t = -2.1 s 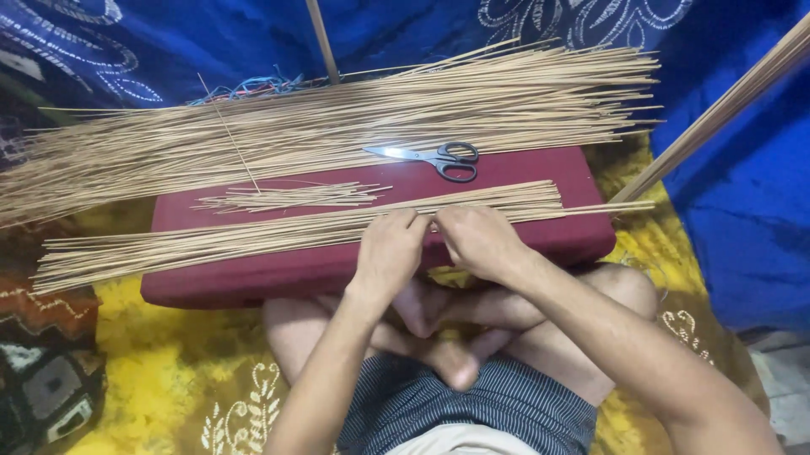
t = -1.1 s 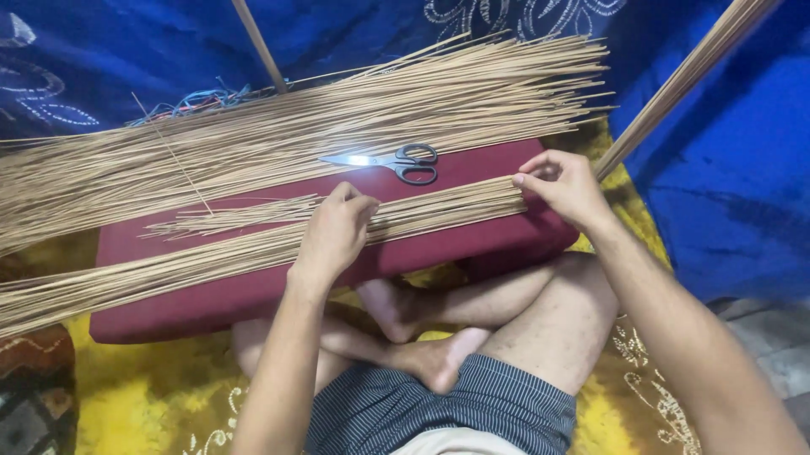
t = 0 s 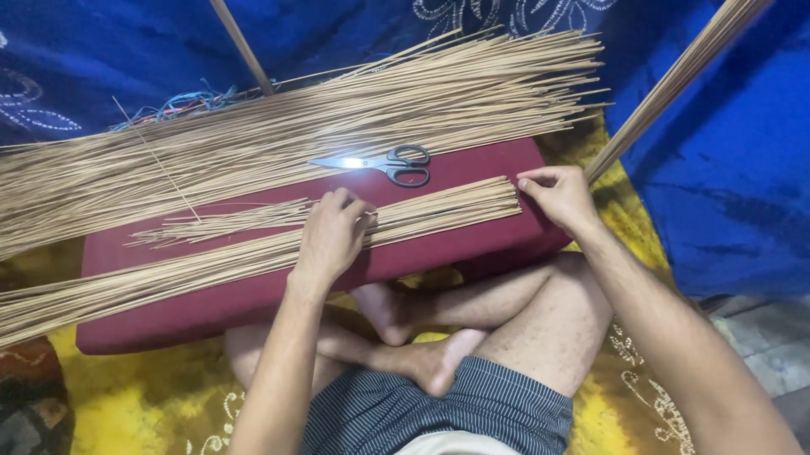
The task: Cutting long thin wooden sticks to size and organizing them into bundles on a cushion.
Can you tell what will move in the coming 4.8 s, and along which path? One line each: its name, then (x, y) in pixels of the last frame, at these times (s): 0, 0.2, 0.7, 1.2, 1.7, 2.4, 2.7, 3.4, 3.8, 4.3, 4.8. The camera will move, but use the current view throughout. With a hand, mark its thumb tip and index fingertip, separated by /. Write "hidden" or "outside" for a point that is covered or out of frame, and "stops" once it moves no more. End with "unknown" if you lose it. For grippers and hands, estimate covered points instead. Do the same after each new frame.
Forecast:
short thin wooden offcut: (157, 159) (157, 159) (157, 159) (161, 153) (227, 203) hidden hidden hidden hidden hidden hidden
left hand: (370, 221)/(371, 217) (366, 221)/(368, 216) (214, 227)/(213, 224) (180, 241)/(182, 228) (175, 241)/(171, 227) (178, 249)/(180, 239) stops
right hand: (522, 184)/(520, 173) (520, 186)/(515, 176) (375, 197)/(372, 190) (204, 211)/(218, 209) (255, 213)/(264, 212) (257, 197)/(257, 194) (261, 194)/(266, 192) (267, 202)/(272, 198) (277, 179)/(282, 174) (266, 147)/(269, 145) (275, 149)/(276, 145)

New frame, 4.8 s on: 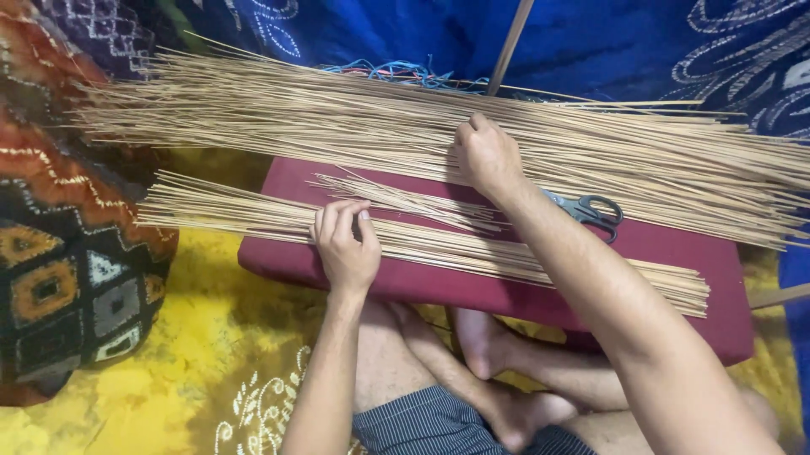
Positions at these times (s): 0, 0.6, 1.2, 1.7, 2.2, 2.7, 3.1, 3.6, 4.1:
long thin wooden stick: hidden (405, 189) (363, 233) (417, 231) (417, 230) (420, 230) (413, 229) (422, 231) (423, 229)
left hand: (364, 212)/(372, 206) (417, 221)/(417, 200) (424, 231)/(424, 224) (446, 235)/(449, 232) (504, 244)/(508, 243) (495, 244)/(504, 240) (492, 247)/(497, 242) (489, 245)/(492, 239) (502, 243)/(492, 243)
right hand: (461, 147)/(465, 144) (476, 187)/(477, 189) (549, 234)/(552, 231) (600, 253)/(603, 249) (636, 268)/(635, 262) (683, 284)/(683, 273) (673, 288)/(674, 282) (709, 294)/(705, 289) (707, 274)/(730, 256)

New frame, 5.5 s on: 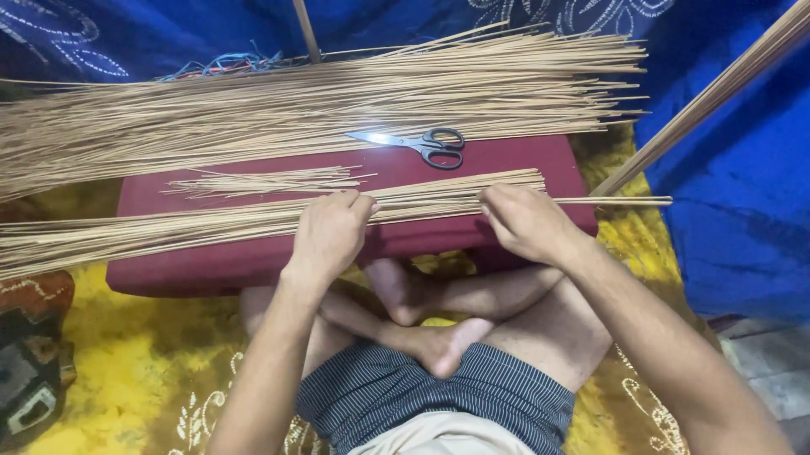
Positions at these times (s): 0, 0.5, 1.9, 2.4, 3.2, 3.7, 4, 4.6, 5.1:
black-handled scissors: (415, 143) (415, 143) (415, 143) (415, 143) (413, 143) (412, 148) (379, 149) (337, 188) (323, 193)
long thin wooden stick: (367, 211) (425, 210) (441, 226) (417, 243) (401, 246) (407, 251) (410, 251) (403, 252) (404, 253)
left hand: (368, 208)/(367, 208) (360, 215)/(357, 213) (343, 208)/(336, 194) (340, 197)/(340, 188) (335, 208)/(339, 194) (340, 211)/(344, 198) stops
right hand: (493, 211)/(491, 212) (486, 214)/(480, 216) (443, 226)/(430, 232) (441, 250)/(428, 260) (447, 165)/(448, 153) (452, 173)/(451, 152) (415, 192)/(440, 160) (372, 194)/(383, 175) (353, 192)/(371, 177)

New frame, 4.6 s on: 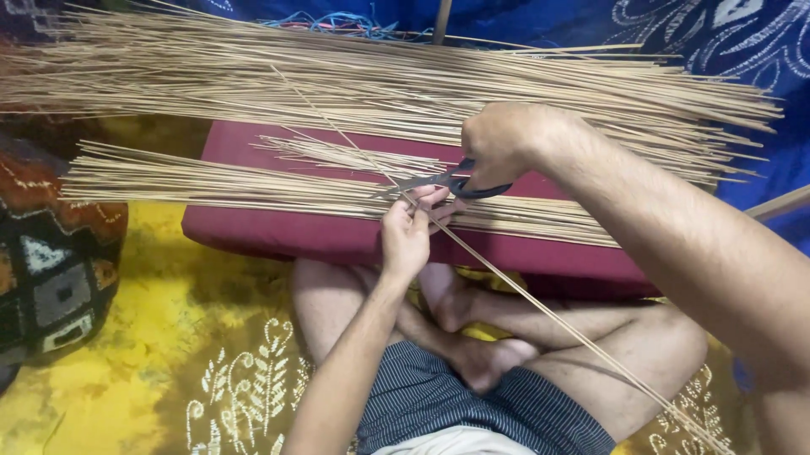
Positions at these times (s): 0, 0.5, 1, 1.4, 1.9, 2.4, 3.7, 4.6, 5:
black-handled scissors: (440, 181) (428, 184) (436, 187) (447, 176) (503, 155) stops
long thin wooden stick: (483, 260) (482, 261) (488, 263) (564, 321) (547, 313) (534, 292) (559, 228) (413, 195) (406, 186)
left hand: (424, 199)/(434, 186) (426, 203)/(436, 185) (426, 206)/(434, 196) (443, 196)/(451, 186) (432, 199)/(440, 186) (415, 192)/(418, 179) (437, 213)/(440, 214) (449, 202)/(455, 202) (458, 197)/(462, 199)
right hand: (474, 195)/(487, 176) (461, 190)/(478, 177) (479, 203)/(491, 179) (483, 192)/(488, 166) (533, 177)/(542, 146) (502, 183)/(504, 189) (584, 237)/(571, 233) (656, 225)/(643, 218) (651, 224)/(646, 213)

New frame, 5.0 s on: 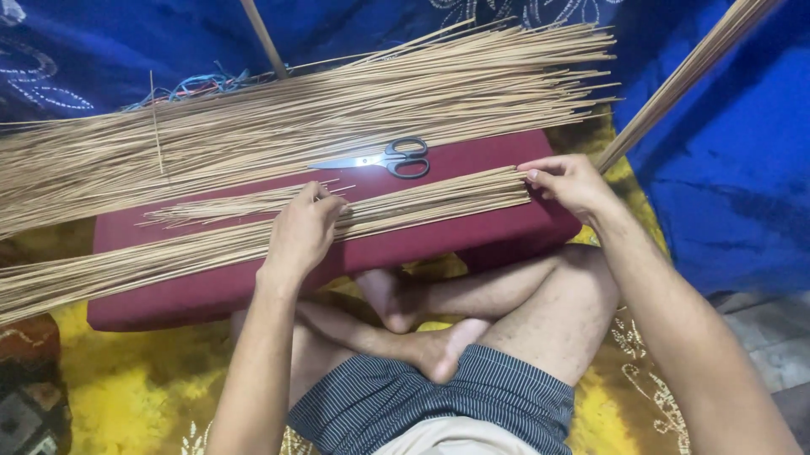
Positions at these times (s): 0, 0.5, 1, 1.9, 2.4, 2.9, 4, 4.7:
short thin wooden offcut: (157, 124) (157, 124) (157, 124) (135, 129) (168, 143) (232, 203) hidden hidden
long thin wooden stick: hidden hidden hidden hidden hidden hidden (258, 164) (258, 218)
left hand: (338, 210)/(344, 210) (341, 214)/(340, 213) (334, 214)/(337, 208) (181, 192)/(173, 195) (152, 183)/(156, 186) (204, 216)/(208, 212) (271, 177)/(259, 165) (270, 217)/(276, 210)
right hand: (530, 176)/(524, 168) (525, 183)/(528, 172) (535, 175)/(537, 167) (350, 181)/(350, 177) (292, 174)/(291, 162) (313, 201)/(311, 197) (335, 157)/(335, 153) (448, 177)/(444, 171)

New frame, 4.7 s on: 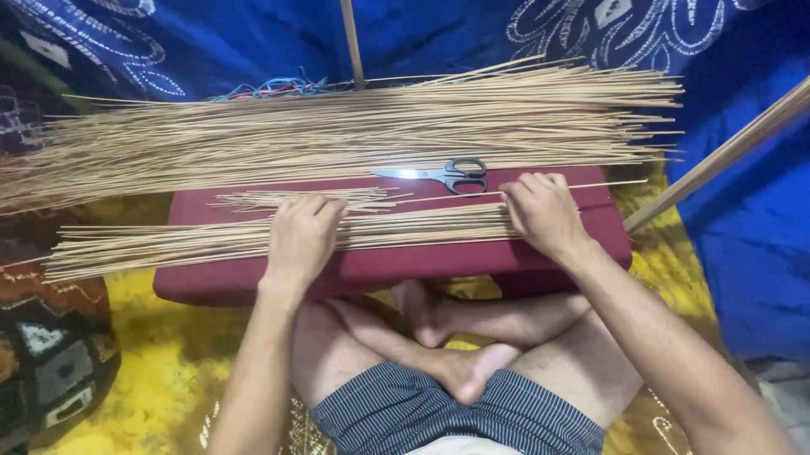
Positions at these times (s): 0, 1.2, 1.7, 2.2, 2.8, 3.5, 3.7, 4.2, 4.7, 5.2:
long thin wooden stick: (329, 211) (314, 216) (313, 215) (320, 208) (320, 216) (330, 237) (352, 234) (398, 223) (447, 232) (457, 245)
left hand: (341, 212)/(347, 206) (416, 216)/(417, 213) (408, 222)/(409, 214) (407, 212)/(412, 203) (400, 213)/(400, 220) (417, 229)/(414, 241) (452, 238)/(447, 243) (403, 227)/(399, 228) (407, 230)/(403, 232) (429, 242)/(425, 241)
right hand: (508, 197)/(505, 191) (572, 216)/(572, 212) (572, 211)/(571, 208) (584, 207)/(577, 204) (578, 195)/(595, 177) (573, 204)/(605, 168) (490, 248)/(478, 232) (548, 236)/(536, 229) (520, 249)/(507, 242) (478, 260)/(463, 251)

